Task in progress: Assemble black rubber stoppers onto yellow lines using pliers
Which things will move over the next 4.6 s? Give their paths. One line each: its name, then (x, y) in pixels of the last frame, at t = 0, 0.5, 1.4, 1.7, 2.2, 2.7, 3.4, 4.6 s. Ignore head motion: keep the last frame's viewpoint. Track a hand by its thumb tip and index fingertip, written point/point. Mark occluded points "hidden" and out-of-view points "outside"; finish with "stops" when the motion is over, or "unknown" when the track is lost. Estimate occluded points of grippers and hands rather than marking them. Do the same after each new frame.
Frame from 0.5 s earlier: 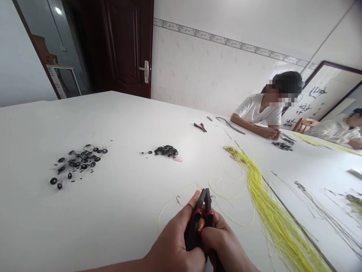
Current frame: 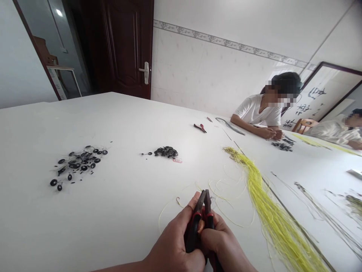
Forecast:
left hand: (203, 246)/(200, 195) (199, 246)/(199, 197) (201, 250)/(200, 194) (200, 251)/(201, 195) (204, 248)/(199, 193) (202, 249)/(199, 194) (202, 248)/(199, 195) (194, 246)/(198, 196)
right hand: (204, 245)/(204, 231) (204, 244)/(203, 231) (202, 243)/(202, 230) (203, 242)/(202, 228) (203, 242)/(199, 228) (201, 239)/(199, 225) (204, 242)/(201, 227) (202, 239)/(196, 223)

